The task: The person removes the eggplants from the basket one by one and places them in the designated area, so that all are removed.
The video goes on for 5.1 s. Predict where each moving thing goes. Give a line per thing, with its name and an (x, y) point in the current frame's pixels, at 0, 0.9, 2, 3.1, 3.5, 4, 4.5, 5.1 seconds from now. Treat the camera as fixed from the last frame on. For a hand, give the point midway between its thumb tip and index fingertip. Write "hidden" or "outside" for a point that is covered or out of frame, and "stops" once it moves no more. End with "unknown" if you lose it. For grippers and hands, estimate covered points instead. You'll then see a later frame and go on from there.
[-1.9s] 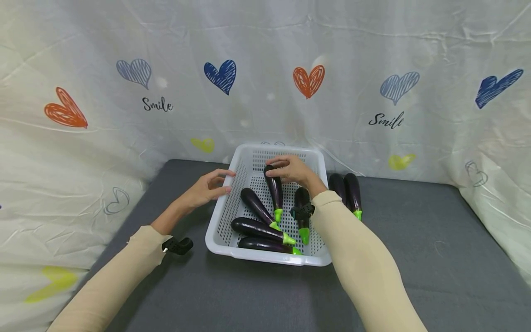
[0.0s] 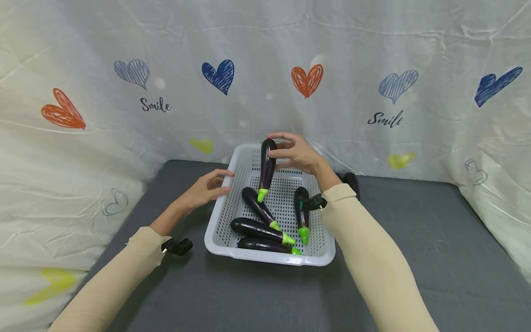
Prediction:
purple eggplant with green stem: (266, 168) (293, 163) (325, 166) (354, 175) (370, 180) (379, 190) (377, 196) (372, 194)
right hand: (268, 146) (292, 139) (322, 144) (361, 154) (376, 161) (384, 170) (382, 178) (377, 177)

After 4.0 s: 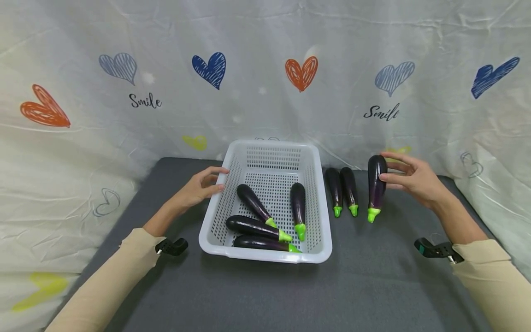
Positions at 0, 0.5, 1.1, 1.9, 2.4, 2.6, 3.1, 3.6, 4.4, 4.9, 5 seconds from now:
purple eggplant with green stem: (376, 186) (373, 193) (367, 189) (364, 192) stops
right hand: (380, 165) (379, 173) (373, 171) (367, 175) (365, 177) (366, 176) (374, 166) (363, 162) (337, 166) (320, 169) (316, 169)

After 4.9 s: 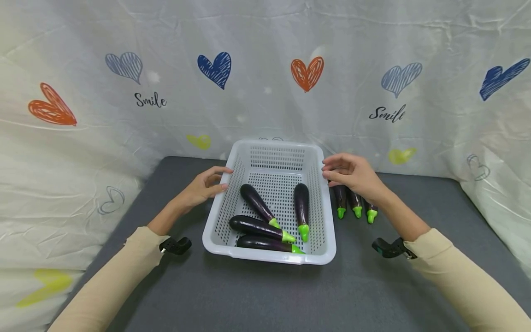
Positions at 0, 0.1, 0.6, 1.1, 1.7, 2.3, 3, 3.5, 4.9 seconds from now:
right hand: (324, 170) (320, 170) (307, 167) (293, 159) (272, 155) (255, 157) (247, 167) (245, 182) (244, 183)

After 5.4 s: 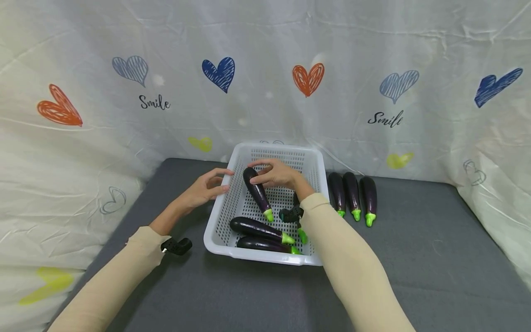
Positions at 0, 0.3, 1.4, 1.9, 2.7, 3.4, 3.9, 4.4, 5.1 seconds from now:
purple eggplant with green stem: (258, 192) (260, 184) (265, 168) (277, 161) (299, 166) (323, 173) (340, 178) (362, 183) (386, 197)
right hand: (247, 174) (252, 164) (265, 147) (279, 141) (301, 144) (323, 151) (343, 156) (367, 161) (389, 176)

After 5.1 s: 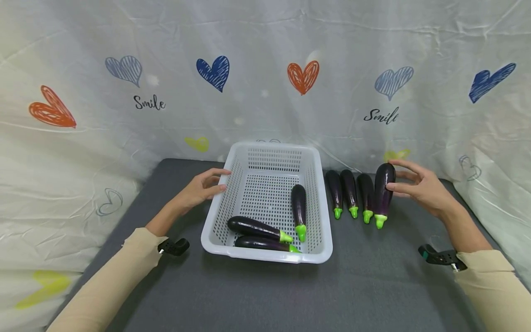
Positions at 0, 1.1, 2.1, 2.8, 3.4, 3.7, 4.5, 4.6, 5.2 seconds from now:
right hand: (386, 173) (389, 180) (384, 182) (392, 179) (382, 168) (366, 166) (337, 166) (334, 167) (305, 180)

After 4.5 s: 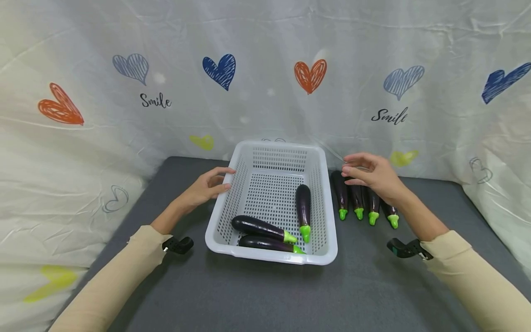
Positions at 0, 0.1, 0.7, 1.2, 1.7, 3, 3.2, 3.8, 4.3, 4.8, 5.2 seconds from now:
right hand: (343, 167) (340, 167) (310, 180) (291, 188) (276, 199) (257, 207) (259, 208) (261, 219) (257, 223) (254, 226) (256, 218)

